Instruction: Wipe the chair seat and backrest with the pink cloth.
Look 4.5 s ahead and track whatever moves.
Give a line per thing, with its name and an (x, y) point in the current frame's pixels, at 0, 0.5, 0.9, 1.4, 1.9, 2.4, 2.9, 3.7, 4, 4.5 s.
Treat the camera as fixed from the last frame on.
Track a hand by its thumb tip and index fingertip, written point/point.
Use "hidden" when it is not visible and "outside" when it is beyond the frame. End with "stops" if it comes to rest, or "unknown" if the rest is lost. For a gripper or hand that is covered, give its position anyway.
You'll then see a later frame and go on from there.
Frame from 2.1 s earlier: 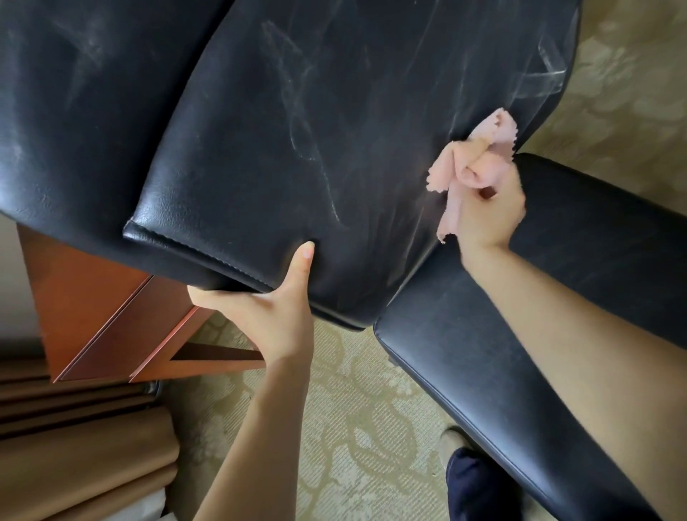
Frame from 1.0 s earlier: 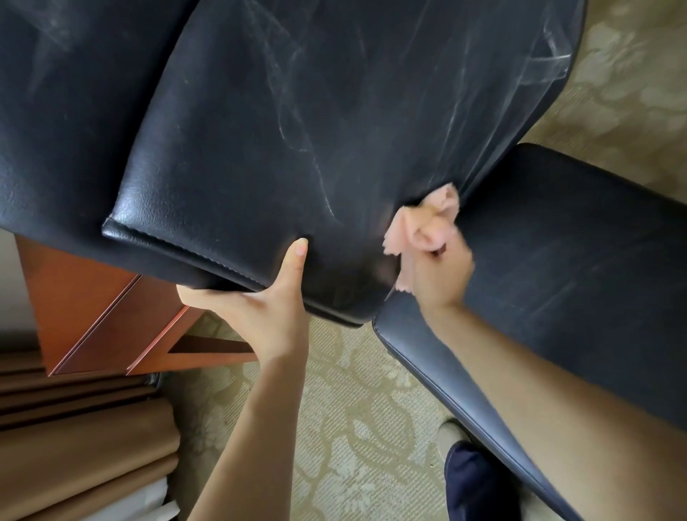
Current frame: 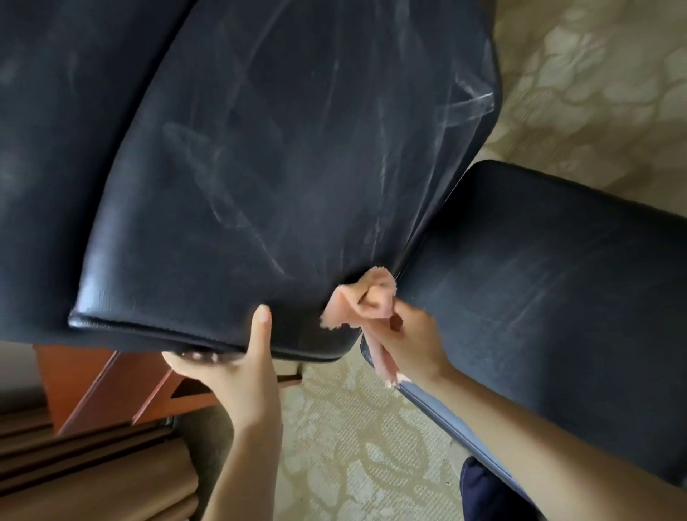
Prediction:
pink cloth: (363, 308) (494, 192) (493, 165) (445, 66) (482, 125) (459, 106) (444, 104) (468, 58) (477, 111) (435, 197)
left hand: (277, 313)/(189, 327) (487, 132)/(477, 145) (501, 7)/outside (474, 6)/outside (495, 7)/outside stops
right hand: (369, 312)/(373, 323) (496, 204)/(494, 208) (499, 156)/(518, 156) (464, 38)/(473, 22) (492, 98)/(506, 92) (467, 67)/(470, 60) (449, 99)/(453, 85) (487, 36)/(491, 33) (485, 103)/(490, 91) (433, 181)/(438, 171)

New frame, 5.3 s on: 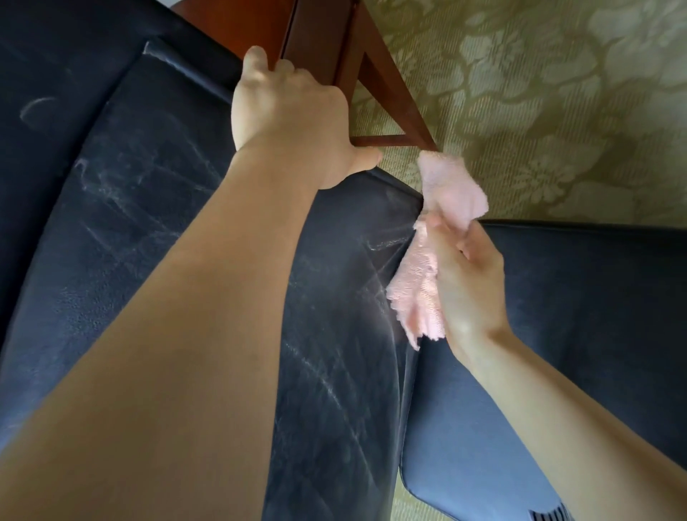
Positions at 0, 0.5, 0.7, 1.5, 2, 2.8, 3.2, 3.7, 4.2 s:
pink cloth: (433, 247) (403, 254) (386, 269) (375, 295) (433, 255) (413, 254) (379, 340) (427, 235) (372, 331)
left hand: (379, 142)/(309, 119) (378, 142)/(308, 116) (378, 141)/(309, 114) (379, 148)/(309, 118) (382, 188)/(369, 171) (355, 209)/(372, 174) (350, 209)/(377, 176) (345, 202)/(387, 162) (335, 216)/(374, 178)
right hand: (425, 220)/(422, 236) (403, 268)/(396, 271) (391, 289)/(378, 281) (387, 306)/(371, 312) (444, 255)/(440, 260) (417, 267)/(411, 271) (386, 363)/(383, 378) (431, 235)/(436, 248) (378, 357)/(379, 369)

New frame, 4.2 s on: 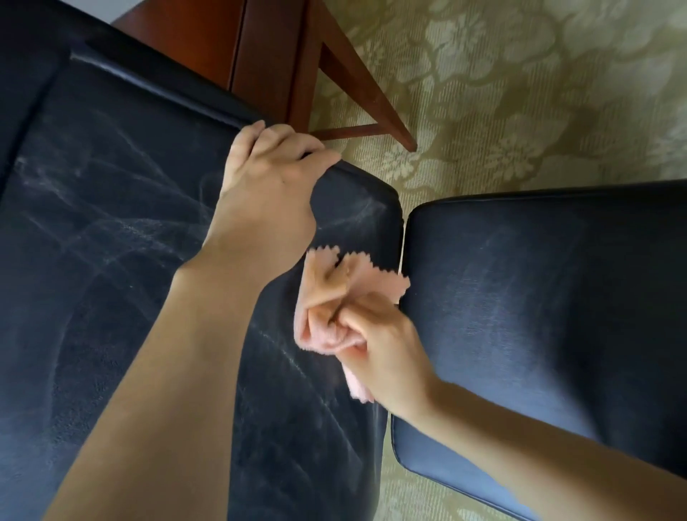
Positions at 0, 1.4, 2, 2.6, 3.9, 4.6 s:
pink cloth: (338, 303) (345, 246) (362, 279) (409, 265) (368, 335) (412, 317)
left hand: (285, 191)/(324, 155) (304, 174)/(327, 148) (297, 182)/(323, 149) (345, 293)/(356, 250) (330, 418)/(336, 352) (330, 423)/(340, 351)
right hand: (346, 326)/(347, 337) (355, 260)/(356, 244) (381, 298)/(365, 285) (414, 267)/(425, 279) (371, 338)/(364, 355) (401, 289)/(405, 299)

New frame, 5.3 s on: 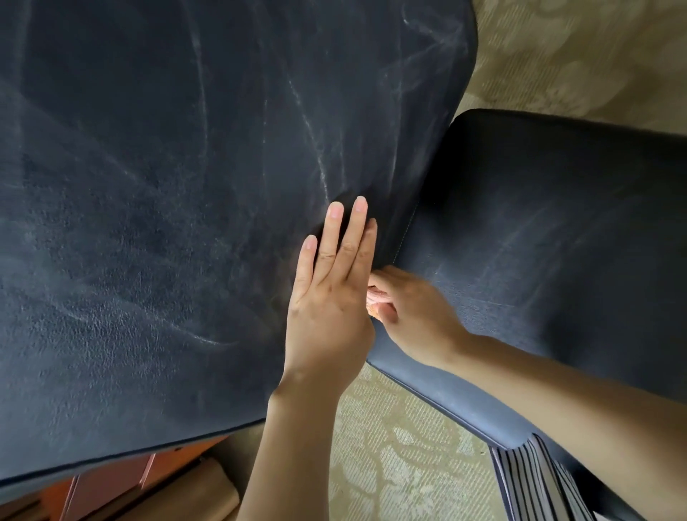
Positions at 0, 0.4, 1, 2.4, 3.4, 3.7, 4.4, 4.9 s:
pink cloth: (375, 300) (383, 300) (386, 311) (383, 312) (411, 208) (368, 298) (345, 348) (381, 280)
left hand: (336, 285)/(363, 211) (356, 282)/(370, 217) (369, 292)/(377, 234) (303, 370)/(191, 424) (290, 357)/(188, 401) (294, 357)/(191, 396) (292, 349)/(194, 386) (297, 349)/(196, 387)
right hand: (384, 297)/(357, 279) (384, 302)/(380, 310) (366, 290)/(374, 297) (380, 271)/(394, 294) (432, 157)/(424, 183) (370, 264)/(378, 275) (334, 322)/(335, 330) (390, 244)/(394, 262)

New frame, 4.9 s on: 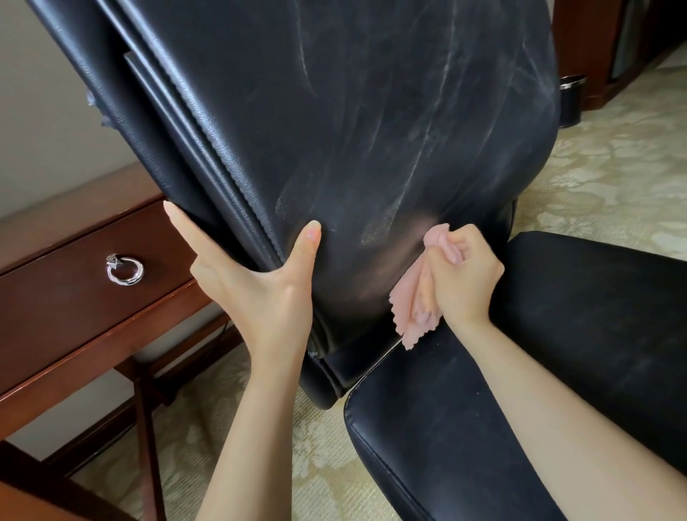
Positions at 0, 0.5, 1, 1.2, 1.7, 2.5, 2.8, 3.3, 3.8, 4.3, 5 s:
pink cloth: (419, 287) (372, 299) (407, 286) (422, 286) (357, 311) (422, 294) (424, 308) (372, 273) (448, 236) (377, 266) (434, 204)
left hand: (321, 233)/(190, 205) (318, 234)/(184, 206) (319, 236)/(197, 209) (318, 235)/(193, 207) (316, 232)/(185, 203) (312, 232)/(182, 206) (314, 232)/(175, 206) (312, 227)/(172, 198) (314, 233)/(172, 205) stops
right hand: (442, 244)/(444, 254) (375, 260)/(384, 256) (423, 238)/(428, 256) (453, 231)/(455, 252) (345, 261)/(363, 277) (444, 242)/(449, 265) (450, 254)/(456, 275) (372, 207)/(384, 227) (487, 180)/(474, 198) (367, 239)/(370, 248) (440, 146)/(437, 162)

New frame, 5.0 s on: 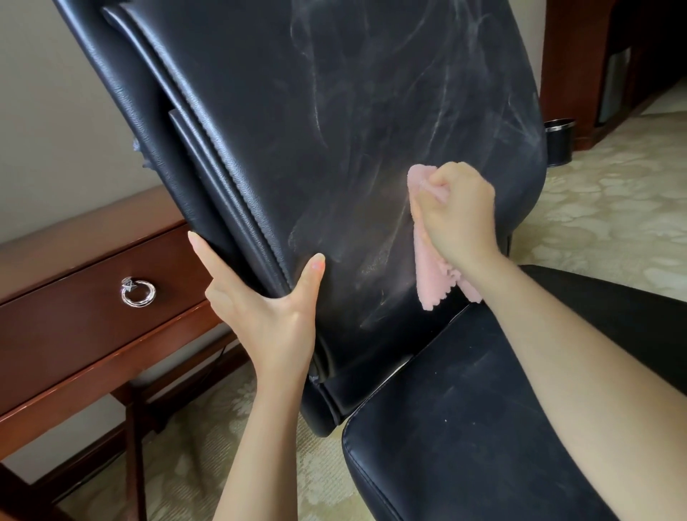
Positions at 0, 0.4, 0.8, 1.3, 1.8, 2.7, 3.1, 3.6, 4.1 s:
pink cloth: (432, 238) (383, 339) (412, 260) (432, 207) (370, 343) (317, 122) (352, 294) (354, 326) (297, 197)
left hand: (321, 264)/(195, 235) (322, 263)/(199, 231) (320, 261)/(200, 234) (323, 265)/(198, 232) (324, 260)/(196, 231) (316, 258)/(188, 231) (288, 257)/(191, 235) (277, 258)/(191, 235) (282, 257)/(195, 237)
right hand: (437, 187)/(435, 202) (362, 307)/(365, 309) (405, 220)/(400, 231) (434, 165)/(425, 166) (351, 309)/(357, 305) (324, 114)/(319, 126) (354, 289)/(350, 296) (345, 305)/(348, 309) (285, 166)/(285, 173)

